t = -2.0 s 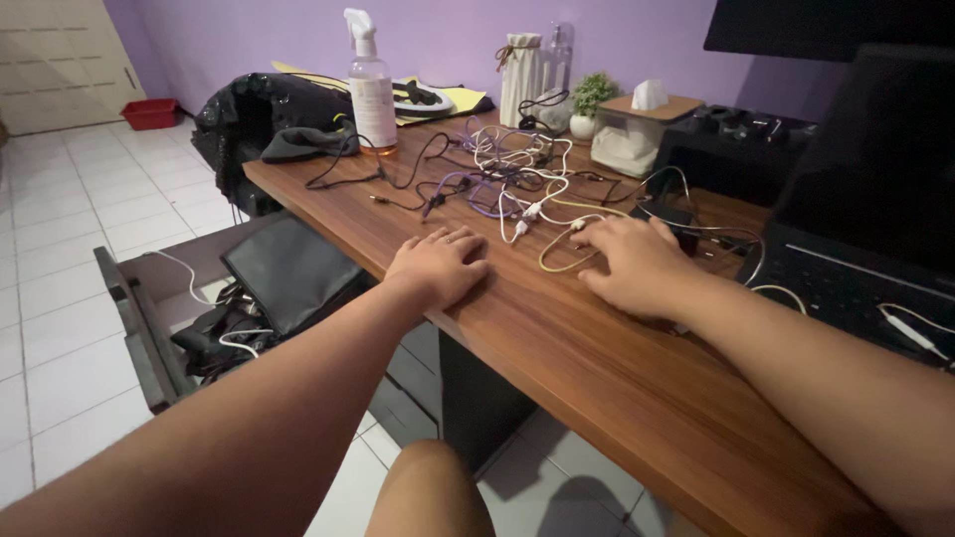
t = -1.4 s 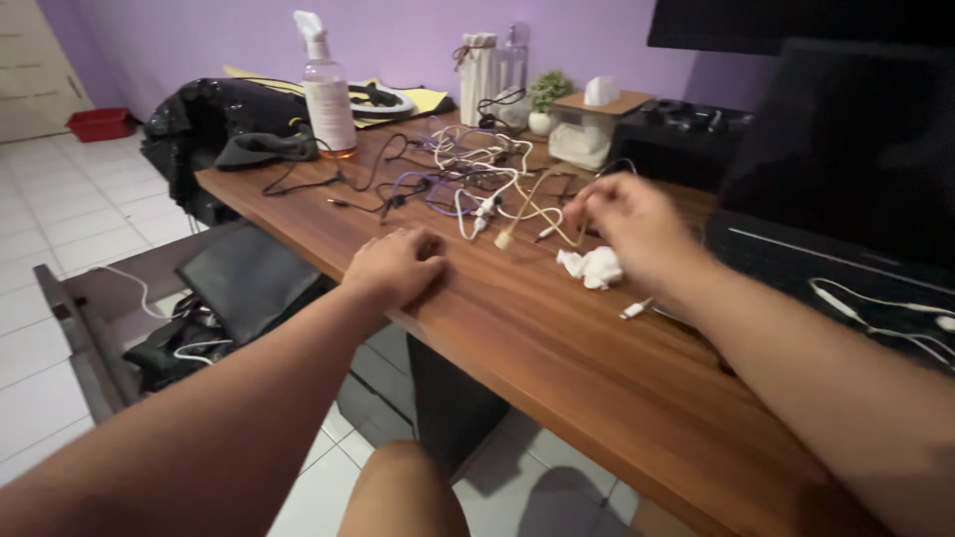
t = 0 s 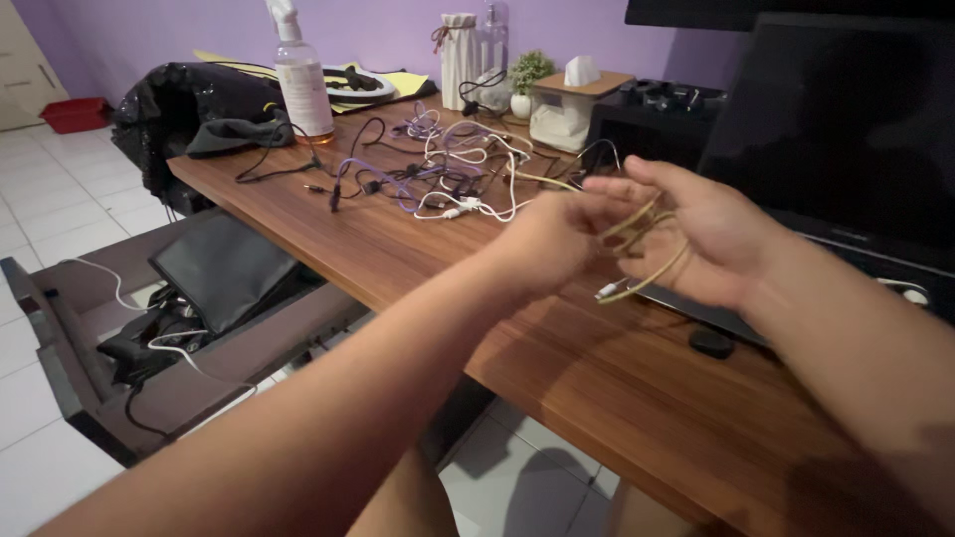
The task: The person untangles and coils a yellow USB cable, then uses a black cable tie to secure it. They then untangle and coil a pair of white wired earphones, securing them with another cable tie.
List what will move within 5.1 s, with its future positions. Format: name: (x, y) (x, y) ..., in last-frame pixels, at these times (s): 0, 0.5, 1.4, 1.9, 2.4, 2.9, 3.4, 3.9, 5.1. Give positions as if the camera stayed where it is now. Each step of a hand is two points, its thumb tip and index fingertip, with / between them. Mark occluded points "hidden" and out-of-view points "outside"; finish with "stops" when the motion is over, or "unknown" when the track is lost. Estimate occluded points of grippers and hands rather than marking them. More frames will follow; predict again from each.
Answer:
yellow USB cable: (639, 246) (675, 292) (661, 178) (777, 209) (873, 205) (692, 206) (432, 207) (532, 248) (606, 192)
black charger with cable: hidden hidden hidden hidden (928, 389) hidden hidden hidden (784, 361)
left hand: (612, 248)/(635, 221) (571, 215)/(572, 171) (587, 124)/(599, 125) (520, 235)/(518, 219) (518, 209)/(507, 170) (508, 118)/(521, 128) (453, 195)/(450, 216) (559, 185)/(574, 226) (657, 223)/(621, 244)
right hand: (632, 162)/(583, 189) (644, 187)/(620, 248) (604, 175)/(593, 206) (792, 147)/(792, 157) outside/(951, 192) (706, 154)/(707, 158) (434, 156)/(425, 173) (507, 147)/(514, 167) (705, 257)/(703, 246)

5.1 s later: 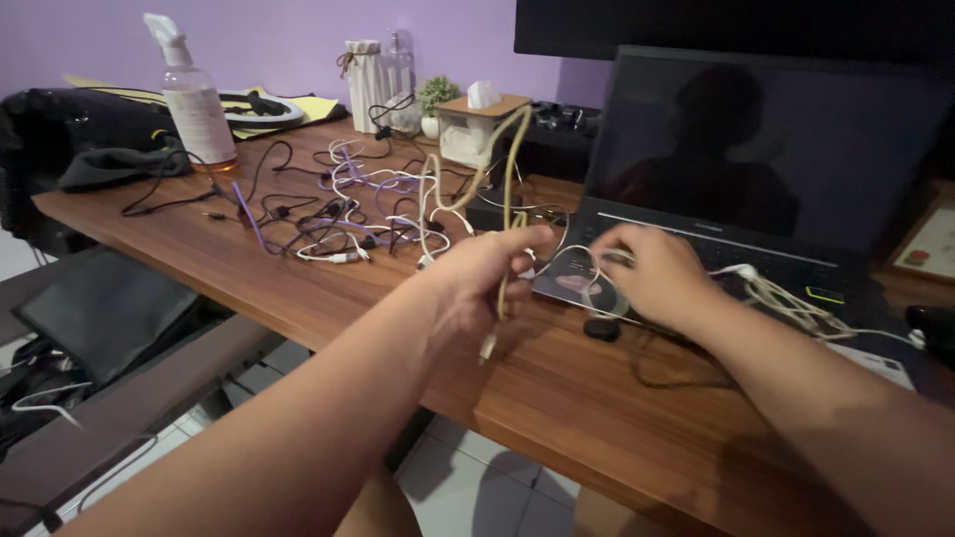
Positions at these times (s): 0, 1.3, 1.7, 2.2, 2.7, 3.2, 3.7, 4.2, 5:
yellow USB cable: (500, 209) (427, 181) (414, 187) (274, 173) (279, 169) (295, 163) (401, 161) (285, 167) (309, 156)
white wired earphones: (783, 303) (783, 303) (783, 303) (602, 299) (584, 293) (517, 273) (509, 261) (471, 288) (471, 288)
black charger with cable: (664, 346) (768, 369) (509, 280) (444, 268) (446, 250) (454, 249) (489, 251) (450, 249) (450, 249)
left hand: (548, 234)/(518, 255) (473, 187)/(465, 206) (462, 209)/(485, 220) (383, 198)/(393, 198) (390, 189)/(391, 183) (411, 192)/(412, 172) (480, 181)/(479, 183) (390, 175)/(379, 165) (421, 147)/(421, 147)
right hand: (594, 261)/(593, 251) (698, 281)/(700, 290) (485, 178)/(474, 177) (562, 261)/(567, 236) (618, 340)/(619, 306) (507, 199)/(509, 199) (523, 170)/(525, 152) (537, 222)/(530, 220) (666, 126)/(698, 70)

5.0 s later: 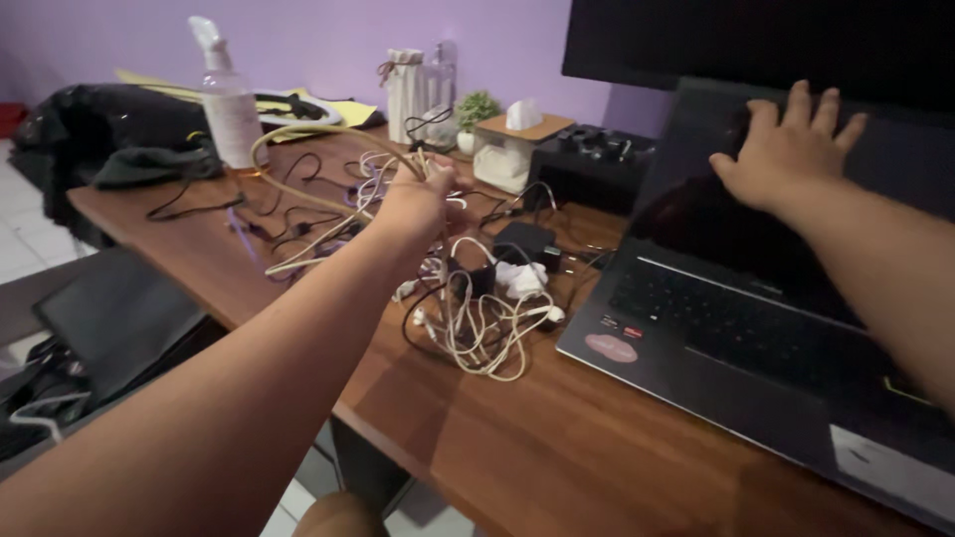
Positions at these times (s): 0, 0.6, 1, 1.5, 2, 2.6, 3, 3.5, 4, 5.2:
yellow USB cable: (336, 172) (360, 141) (357, 124) (268, 88) (439, 242) (497, 263) (501, 220) (563, 235) (561, 249) (587, 281)
black laptop: (776, 291) (816, 299) (783, 360) (784, 372) (686, 370) stops
left hand: (450, 169)/(451, 168) (472, 146)/(471, 140) (472, 128)/(476, 125) (418, 68)/(426, 67) (509, 196)/(537, 251) (446, 201)/(498, 247) (446, 199)/(466, 201) (424, 207)/(434, 231) (529, 228)/(503, 294) (563, 215)/(573, 239)
right hand: (718, 160)/(760, 102) (751, 135)/(771, 86) (710, 255)/(713, 248) (649, 376)/(650, 357) (536, 164)/(479, 236) (590, 219)/(573, 212) (603, 257)/(580, 256) (651, 213)/(641, 218) (623, 196)/(617, 192) (609, 269)/(583, 255)

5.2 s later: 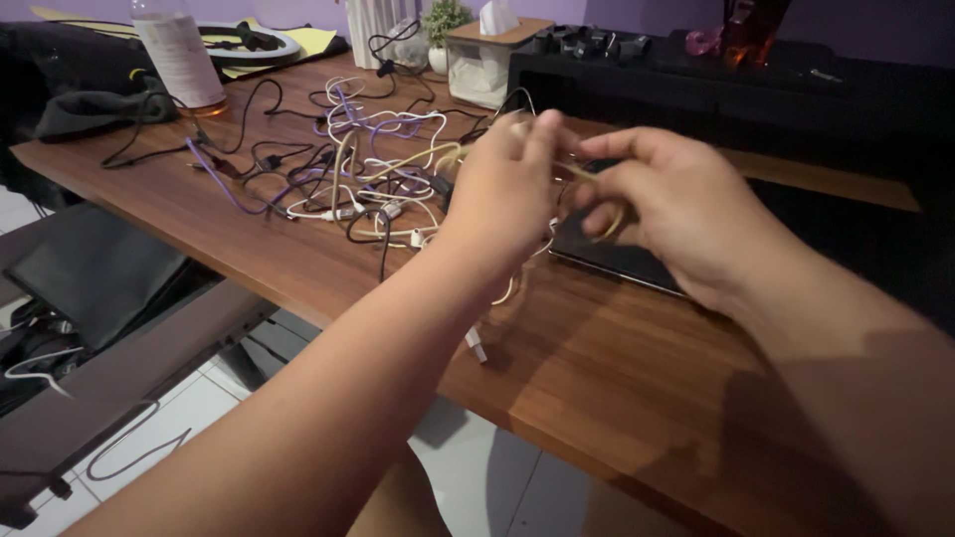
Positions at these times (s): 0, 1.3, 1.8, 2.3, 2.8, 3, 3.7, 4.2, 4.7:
yellow USB cable: (582, 186) (640, 147) (670, 155) (675, 161) (605, 211) (599, 195) (669, 148) (716, 152) (603, 126)
left hand: (552, 114)/(565, 143) (589, 119)/(563, 131) (641, 148)/(628, 139) (561, 99)/(555, 128) (581, 117)/(582, 138) (586, 108)/(603, 131) (639, 135)/(608, 128) (551, 133)/(533, 152) (597, 64)/(596, 41)
right hand: (605, 169)/(576, 159) (640, 122)/(605, 151) (680, 100)/(634, 112) (764, 121)/(739, 125) (583, 183)/(574, 203) (575, 184)/(568, 204) (653, 116)/(632, 134) (747, 109)/(721, 115) (569, 128)/(564, 153)

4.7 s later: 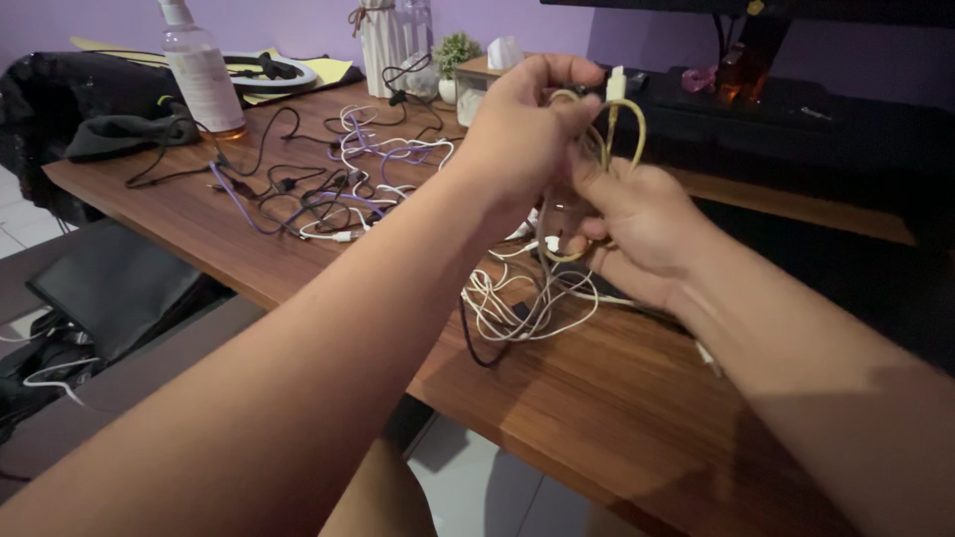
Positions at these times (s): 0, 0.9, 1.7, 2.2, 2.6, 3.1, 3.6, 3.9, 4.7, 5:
yellow USB cable: (597, 157) (591, 230) (633, 215) (599, 235) (628, 214) (596, 226) (560, 186) (573, 180) (558, 136) (549, 131)
left hand: (591, 99)/(590, 78) (631, 233)/(575, 197) (569, 227)/(558, 208) (571, 227)/(553, 166) (495, 213)/(486, 161) (549, 257)/(578, 185) (516, 225)/(501, 220) (565, 189)/(550, 236) (544, 135)/(543, 175) (530, 133)/(533, 172)
right hand: (565, 158)/(560, 181) (588, 196)/(589, 191) (625, 173)/(616, 186) (574, 233)/(573, 263) (610, 188)/(601, 209) (568, 251)/(581, 245) (551, 170)/(547, 163) (558, 147)/(563, 167) (590, 127)/(600, 104) (604, 116)/(603, 109)

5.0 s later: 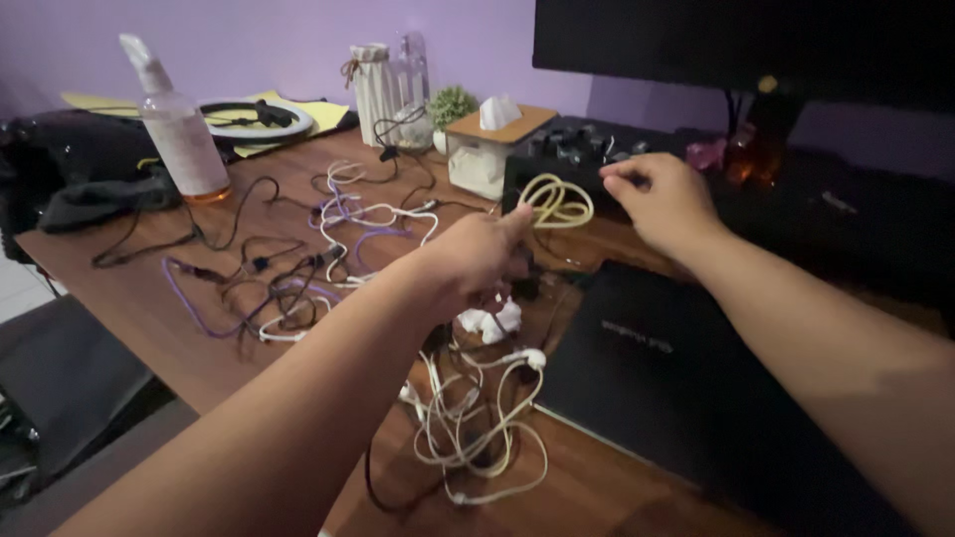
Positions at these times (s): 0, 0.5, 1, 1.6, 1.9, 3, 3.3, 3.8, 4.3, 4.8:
yellow USB cable: (549, 206) (517, 210) (523, 290) (555, 259) (553, 246) (561, 262) (568, 262) (567, 261) (560, 259) (569, 269)
black cable tie: (630, 178) (563, 219) (514, 266) (500, 260) (506, 236) (537, 283) (552, 279) (555, 284) (547, 284) (557, 289)
left hand: (529, 208)/(532, 249) (510, 216)/(518, 254) (538, 287)/(516, 297) (515, 256)/(513, 282) (519, 256)/(497, 251) (518, 275)/(553, 284) (529, 266)/(563, 290) (532, 268)/(561, 272) (525, 264)/(553, 270) (540, 275)/(581, 311)
right hand: (611, 185)/(611, 175) (565, 227)/(550, 208) (540, 286)/(522, 252) (540, 281)/(591, 287) (552, 275)/(537, 293) (549, 281)/(559, 286) (570, 270)/(568, 276) (582, 272)/(577, 292) (577, 290)/(560, 311) (581, 284)/(570, 308)

